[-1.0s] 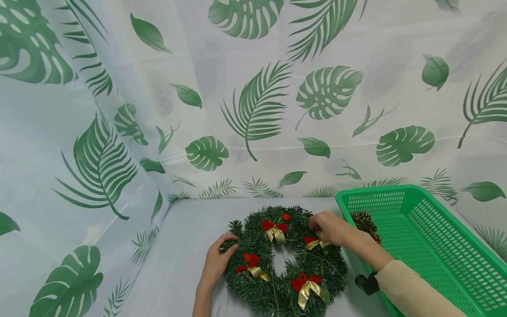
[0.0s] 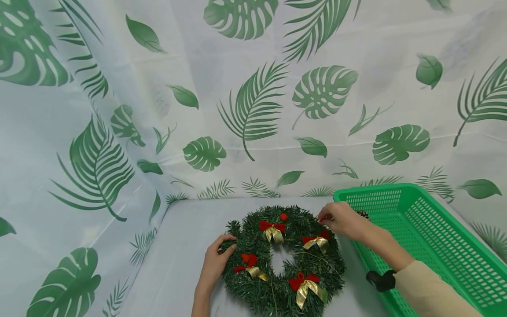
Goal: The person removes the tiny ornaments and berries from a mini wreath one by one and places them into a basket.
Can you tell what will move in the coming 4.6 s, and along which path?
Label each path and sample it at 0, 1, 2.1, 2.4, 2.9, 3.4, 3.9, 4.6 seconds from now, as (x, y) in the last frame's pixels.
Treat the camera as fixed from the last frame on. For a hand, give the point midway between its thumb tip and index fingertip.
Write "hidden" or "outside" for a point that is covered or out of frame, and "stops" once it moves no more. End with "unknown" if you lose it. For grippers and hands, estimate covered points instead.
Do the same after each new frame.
small red berry: (324, 220) (347, 214) (369, 237) hidden hidden hidden hidden (374, 255)
right hand: (327, 222) (351, 218) (374, 241) (376, 247) unknown

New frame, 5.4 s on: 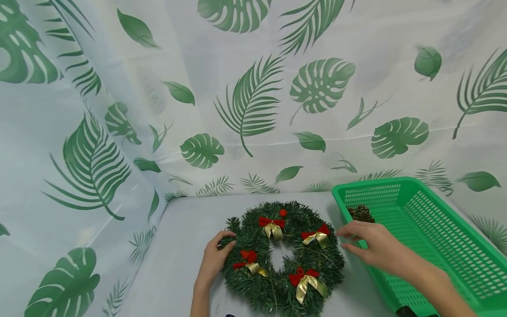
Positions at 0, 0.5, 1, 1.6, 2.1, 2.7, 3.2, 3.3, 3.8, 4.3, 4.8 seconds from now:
small red berry: (300, 271) (300, 271) (300, 271) (301, 269) (300, 269) (302, 268) (303, 266) (303, 265) (309, 258) (318, 251) (328, 247)
right hand: (346, 241) (323, 256) (310, 268) (305, 269) (302, 271) (303, 272) (305, 267) (306, 265) (313, 259) (324, 254) (332, 249)

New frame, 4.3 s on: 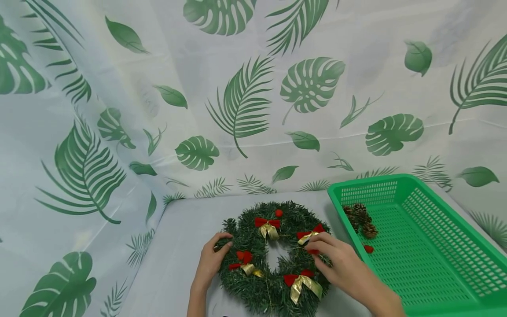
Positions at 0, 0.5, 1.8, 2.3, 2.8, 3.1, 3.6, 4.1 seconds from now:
small red berry: (313, 251) (322, 247) (343, 237) (355, 233) (368, 230) stops
right hand: (317, 254) (323, 249) (345, 238) (355, 235) (369, 232) stops

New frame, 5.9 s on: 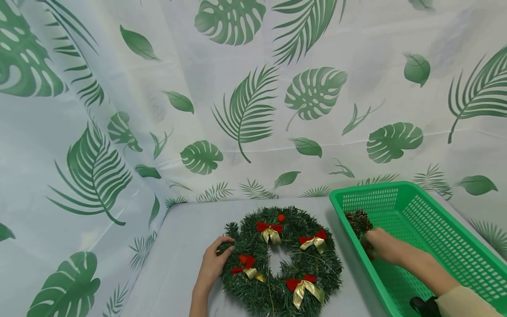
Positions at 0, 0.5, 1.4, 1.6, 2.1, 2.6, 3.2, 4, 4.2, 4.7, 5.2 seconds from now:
small red berry: (281, 218) (281, 218) (281, 218) (281, 218) (281, 218) (281, 218) (281, 217) (282, 216) (286, 215) (295, 215) (310, 215)
right hand: (377, 252) (368, 235) (335, 218) (327, 216) (310, 212) (295, 213) (285, 218) (287, 218) (289, 218) (298, 219) (314, 217)

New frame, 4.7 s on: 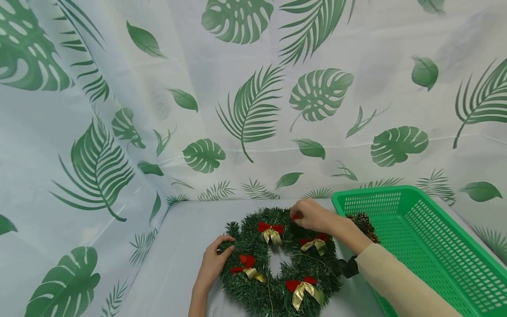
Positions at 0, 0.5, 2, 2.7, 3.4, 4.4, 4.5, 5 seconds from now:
small red berry: (296, 216) (311, 216) (362, 226) hidden hidden (369, 252) stops
right hand: (300, 220) (315, 219) (366, 232) (373, 249) (374, 250) (367, 232) (364, 230) (351, 222)

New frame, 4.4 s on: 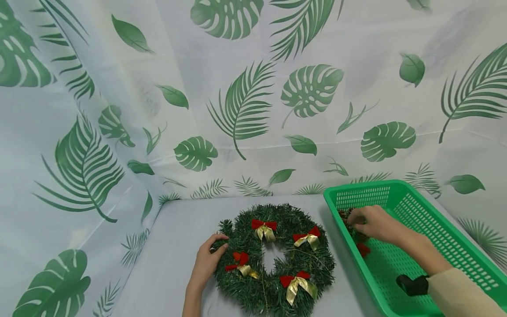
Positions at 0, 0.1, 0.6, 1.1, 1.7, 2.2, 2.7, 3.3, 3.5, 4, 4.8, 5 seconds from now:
right hand: (358, 227) (356, 224) (343, 217) (327, 216) (306, 222) (288, 229) (267, 239) (248, 252) (244, 254) (241, 257) stops

